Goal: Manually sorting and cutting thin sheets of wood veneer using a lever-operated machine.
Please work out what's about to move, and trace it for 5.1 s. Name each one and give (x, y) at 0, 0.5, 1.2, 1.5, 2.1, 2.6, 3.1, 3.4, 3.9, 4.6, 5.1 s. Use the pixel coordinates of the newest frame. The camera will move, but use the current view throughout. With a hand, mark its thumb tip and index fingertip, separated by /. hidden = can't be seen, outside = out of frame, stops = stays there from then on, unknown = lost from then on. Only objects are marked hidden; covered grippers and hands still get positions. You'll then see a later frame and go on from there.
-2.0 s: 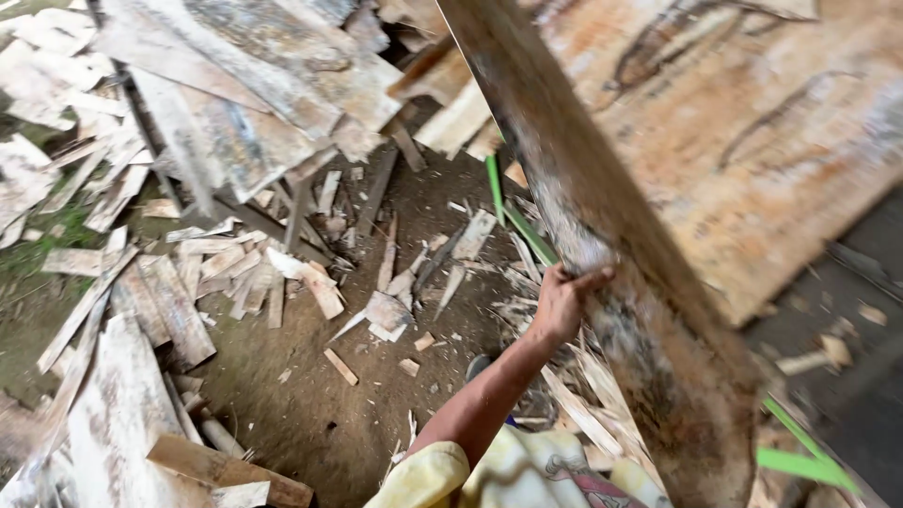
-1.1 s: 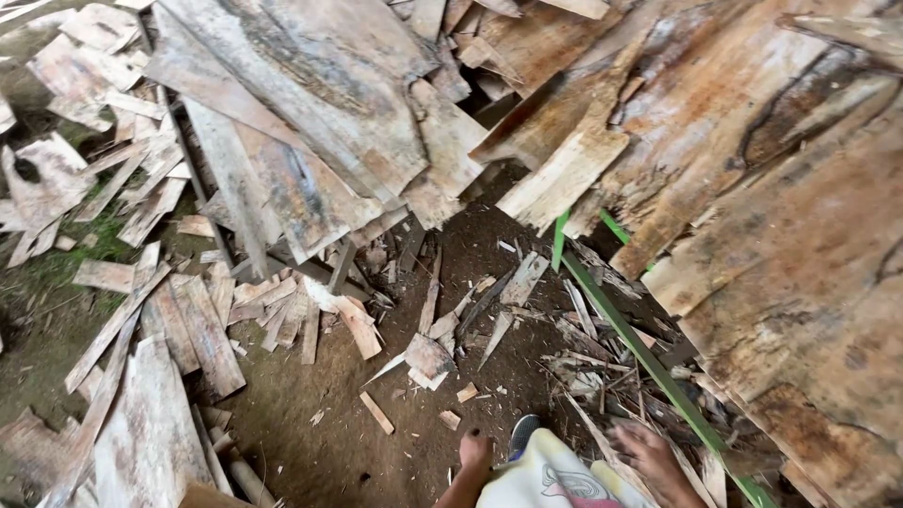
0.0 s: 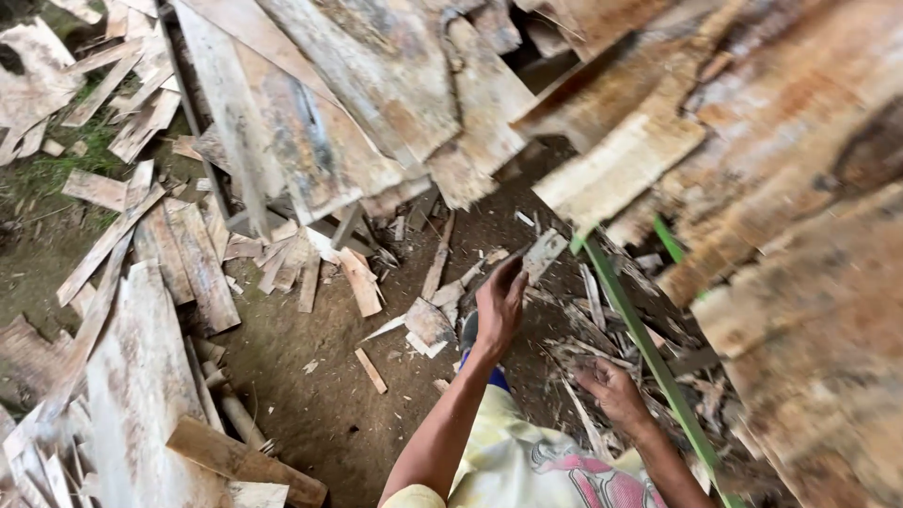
wide stained veneer sheet with a narrow tail: (370, 49) (370, 49) (325, 125) (328, 124) (278, 53) (339, 86) stops
large ragged orange-brown veneer sheet: (804, 99) (804, 99) (804, 99) (804, 99) (804, 99) (804, 99) (804, 99) (804, 99) (804, 99) (856, 111) (871, 120)
left hand: (527, 268)/(521, 253) (380, 232)/(368, 209) (332, 205)/(342, 210) (341, 210)/(345, 209) (393, 178)/(357, 164) (548, 264)/(555, 237) (693, 342)/(687, 339) (701, 328)/(687, 332) (733, 347)/(703, 326) (699, 306)/(682, 292) (741, 327)/(731, 321)
right hand: (576, 368)/(574, 362) (423, 176)/(442, 146) (453, 307)/(456, 292) (453, 316)/(457, 296) (452, 296)/(458, 282) (572, 367)/(581, 362) (698, 473)/(706, 478) (745, 497)/outside (725, 467)/(803, 474) (745, 452)/(766, 443) (789, 302)/(781, 289)

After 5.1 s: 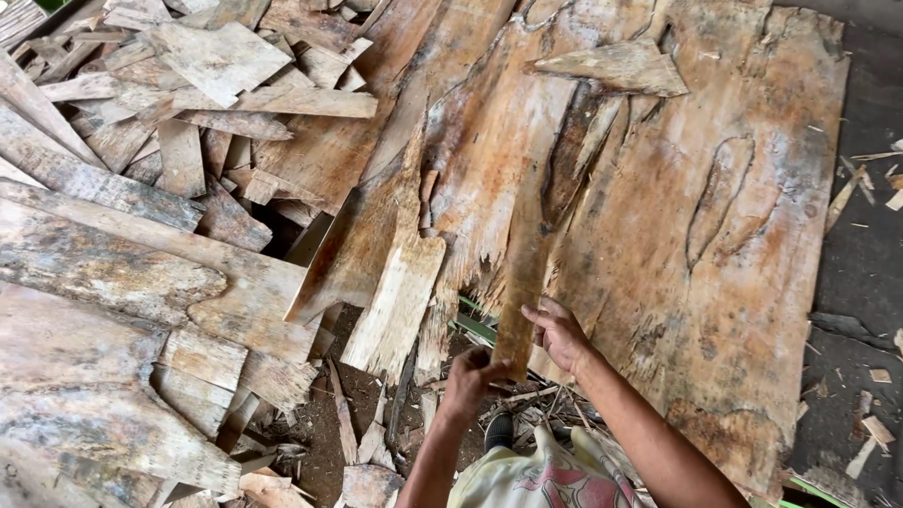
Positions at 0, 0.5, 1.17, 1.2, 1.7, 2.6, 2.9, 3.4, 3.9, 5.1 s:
large ragged orange-brown veneer sheet: (497, 158) (492, 162) (490, 145) (491, 148) (522, 140) (640, 264) (640, 255) (627, 263) (638, 266) (606, 287)
pale veneer scrap with a long pointed spike: (404, 279) (402, 286) (422, 268) (426, 269) (466, 271) (482, 221) (433, 214) (415, 217) (429, 223) (429, 223)
small rectangular orange veneer chip: (427, 188) (427, 188) (427, 188) (427, 188) (427, 188) (427, 188) (427, 188) (427, 188) (568, 265) (629, 432)
left hand: (499, 360)/(498, 356) (380, 341)/(361, 337) (401, 320)/(393, 319) (406, 320)/(397, 319) (463, 328)/(449, 328) (451, 284)/(442, 284) (455, 285)/(432, 259) (436, 291)/(442, 271) (565, 283)/(564, 261) (482, 271)/(475, 258)
right hand: (529, 310)/(531, 298) (507, 290)/(521, 279) (501, 266)/(536, 250) (501, 265)/(537, 246) (551, 264)/(578, 234) (656, 390)/(690, 387) (674, 402)/(703, 388) (667, 404)/(703, 400) (659, 415)/(693, 415) (549, 358)/(568, 328)

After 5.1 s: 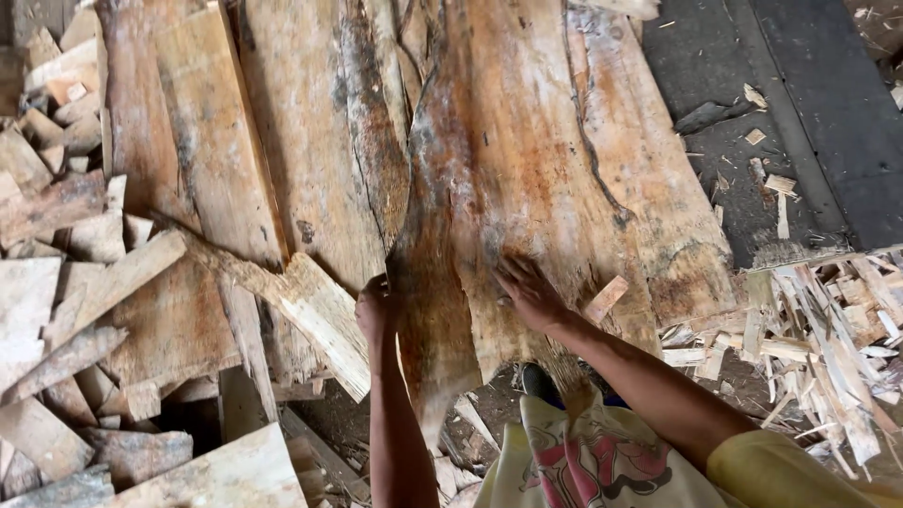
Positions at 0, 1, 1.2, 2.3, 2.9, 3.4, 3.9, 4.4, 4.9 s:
large ragged orange-brown veneer sheet: (501, 190) (518, 191) (550, 163) (716, 161) (743, 135) (727, 130) (769, 129) (801, 119) (770, 123)
left hand: (391, 280)/(377, 274) (471, 200)/(469, 204) (549, 192)/(531, 199) (620, 203)/(607, 191) (643, 238)/(628, 231) (751, 343)/(749, 344) (777, 307)/(766, 303) (813, 296)/(784, 268) (778, 280)/(766, 262)
right hand: (501, 298)/(493, 264) (622, 329)/(621, 326) (646, 320)/(646, 318) (897, 261)/(878, 264) outside/(899, 285) outside/(899, 283) outside outside outside

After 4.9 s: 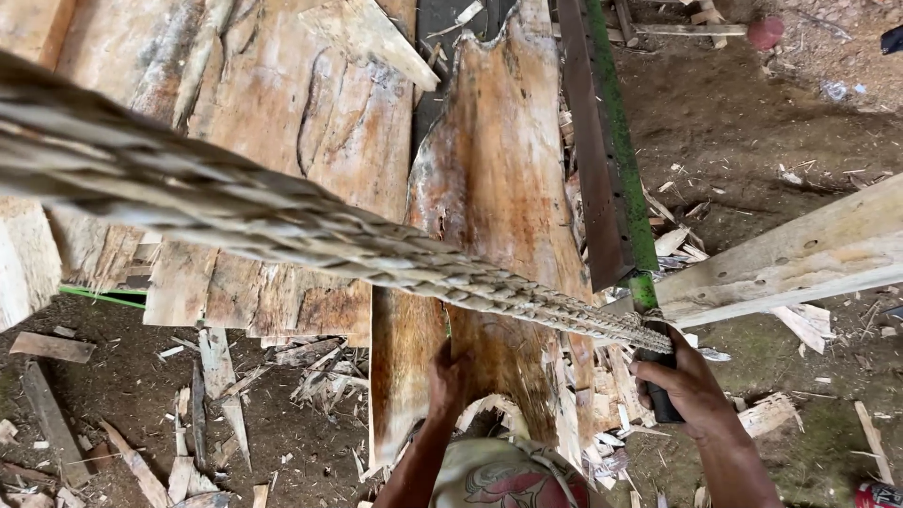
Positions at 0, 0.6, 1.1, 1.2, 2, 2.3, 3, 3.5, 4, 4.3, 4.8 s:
large ragged orange-brown veneer sheet: (497, 219) (501, 213) (487, 212) (490, 211) (499, 193) (491, 174) (490, 160) (486, 167) (466, 210) (475, 199) (479, 216)
green cutter lever with steel blade and black handle: (618, 169) (614, 175) (604, 171) (606, 171) (599, 173) (606, 173) (578, 187) (591, 190) (621, 196) stops
left hand: (467, 353)/(468, 335) (469, 332)/(464, 314) (451, 327)/(453, 319) (454, 330)/(455, 318) (450, 302)/(449, 292) (455, 271)/(451, 265) (450, 257)/(448, 235) (444, 273)/(445, 257) (402, 339)/(396, 321) (358, 350)/(354, 338) (336, 368)/(335, 358)
right hand: (633, 366)/(646, 325) (621, 368)/(638, 330) (620, 360)/(636, 323) (622, 359)/(638, 323) (615, 361)/(633, 324) (622, 363)/(637, 332) (574, 378)/(590, 365) (595, 383)/(614, 360) (545, 391)/(541, 369) (527, 338)/(511, 321) (492, 307)/(513, 299)

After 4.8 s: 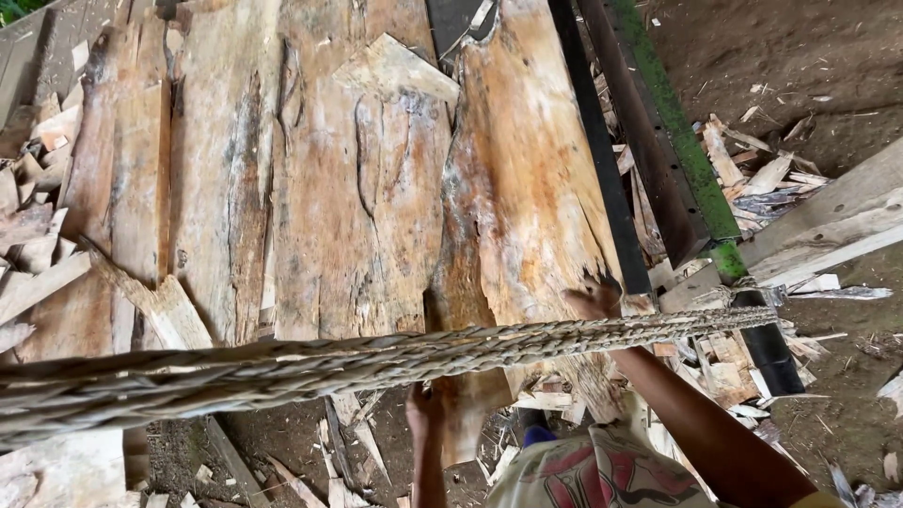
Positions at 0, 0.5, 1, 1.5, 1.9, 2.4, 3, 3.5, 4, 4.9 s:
large ragged orange-brown veneer sheet: (525, 205) (500, 131) (538, 196) (525, 189) (530, 177) (538, 146) (538, 143) (523, 149) (522, 150) (436, 230)
green cutter lever with steel blade and black handle: (670, 148) (670, 148) (670, 148) (670, 148) (648, 136) (623, 121) (616, 119) (591, 159) (621, 133) (588, 161)
left hand: (432, 383)/(429, 373) (512, 341)/(506, 339) (483, 291)/(486, 291) (506, 292)/(509, 285) (497, 297)/(511, 276) (524, 254)/(526, 247) (534, 237)/(530, 230) (532, 244)/(519, 231) (526, 264)/(509, 244) (448, 323)/(443, 324)
right hand: (564, 290)/(583, 276) (514, 218)/(512, 201) (560, 341)/(579, 306) (691, 354)/(706, 341) (715, 369)/(729, 346) (691, 341)/(705, 301) (693, 339)/(714, 304) (655, 355)/(666, 335) (684, 343)/(694, 322) (687, 329)/(705, 300)

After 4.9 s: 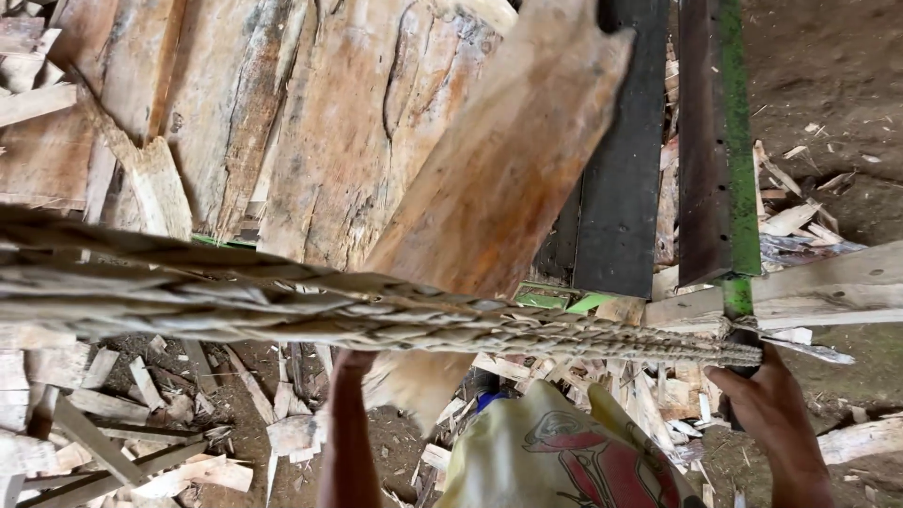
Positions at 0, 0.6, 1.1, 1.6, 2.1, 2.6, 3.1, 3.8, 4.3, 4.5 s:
large ragged orange-brown veneer sheet: (487, 183) (513, 156) (515, 142) (509, 139) (490, 133) (413, 203) (410, 186) (413, 186) (424, 191) (390, 201)
green cutter lever with steel blade and black handle: (722, 162) (717, 183) (742, 182) (747, 179) (758, 179) (721, 177) (722, 167) (748, 163) (679, 204) (681, 193)
left hand: (467, 279)/(460, 279) (540, 319)/(546, 316) (499, 180)/(460, 178) (485, 152)/(485, 161) (485, 152)/(480, 154) (439, 244)/(445, 243) (439, 239)/(446, 231) (462, 253)/(471, 247) (473, 247)/(483, 243) (491, 246)/(499, 243)
right hand: (712, 368)/(739, 346) (694, 364)/(710, 342) (711, 372)/(721, 356) (692, 379)/(715, 367) (702, 381)/(719, 367) (692, 374)/(711, 360) (709, 364)/(726, 361) (756, 373)/(762, 344) (644, 380)/(659, 367) (672, 380)/(679, 358)

